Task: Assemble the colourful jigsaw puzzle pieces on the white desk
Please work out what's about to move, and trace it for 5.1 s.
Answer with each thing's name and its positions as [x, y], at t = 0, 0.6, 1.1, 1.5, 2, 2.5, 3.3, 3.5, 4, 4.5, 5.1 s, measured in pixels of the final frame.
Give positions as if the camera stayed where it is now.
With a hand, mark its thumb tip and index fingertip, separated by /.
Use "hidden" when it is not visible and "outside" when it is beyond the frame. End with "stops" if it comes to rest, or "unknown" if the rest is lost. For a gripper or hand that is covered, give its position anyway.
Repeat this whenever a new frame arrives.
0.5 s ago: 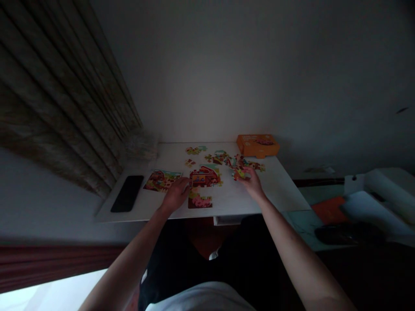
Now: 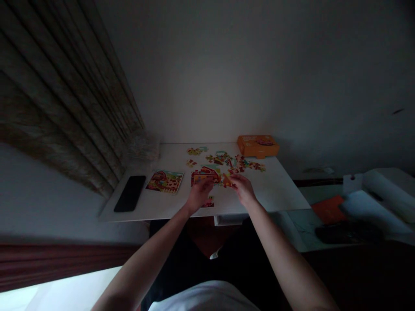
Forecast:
yellow-green jigsaw piece: [226, 181] [214, 192] [208, 192] [205, 195] stops
pale blue-green jigsaw corner piece: hidden hidden hidden hidden hidden hidden hidden hidden [234, 162] [196, 163] [196, 166]
left hand: [211, 185]/[214, 180] [215, 185]/[215, 176] [199, 198]/[201, 196] [200, 199]/[201, 198] [200, 199]/[204, 194] [201, 200]/[206, 195] [215, 179]/[216, 179] [225, 170]/[228, 165] [229, 163]/[230, 160] [198, 165]/[196, 162] [195, 167]/[196, 164]
right hand: [229, 178]/[231, 178] [212, 190]/[211, 185] [207, 187]/[210, 186] [206, 188]/[209, 187] [207, 193]/[203, 190] [209, 196]/[202, 189] [230, 169]/[230, 163] [235, 168]/[233, 166] [240, 165]/[238, 163] [233, 167]/[232, 166] [204, 186]/[206, 178]

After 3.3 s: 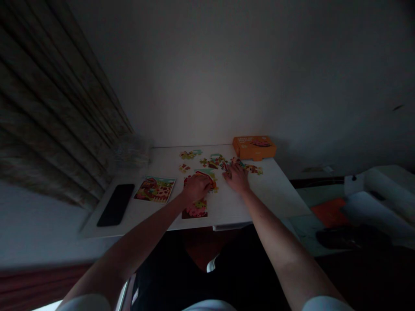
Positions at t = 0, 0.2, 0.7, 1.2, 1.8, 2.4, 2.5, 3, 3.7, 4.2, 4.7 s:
pale blue-green jigsaw corner piece: hidden hidden [229, 167] [187, 170] [188, 173] [188, 172] [188, 172] [181, 172] stops
left hand: [209, 185]/[211, 185] [220, 174]/[224, 168] [225, 167]/[226, 164] [191, 171]/[190, 167] [188, 172]/[190, 169] [187, 171]/[190, 169] [187, 171]/[190, 169] [198, 186]/[198, 177] [200, 191]/[200, 181] stops
right hand: [225, 173]/[226, 166] [231, 172]/[228, 170] [236, 169]/[234, 166] [229, 171]/[228, 170] [198, 193]/[199, 184] [198, 193]/[200, 184] [198, 193]/[200, 184] [199, 193]/[200, 184] [208, 185]/[205, 183] [210, 166]/[208, 166] [222, 163]/[222, 161]

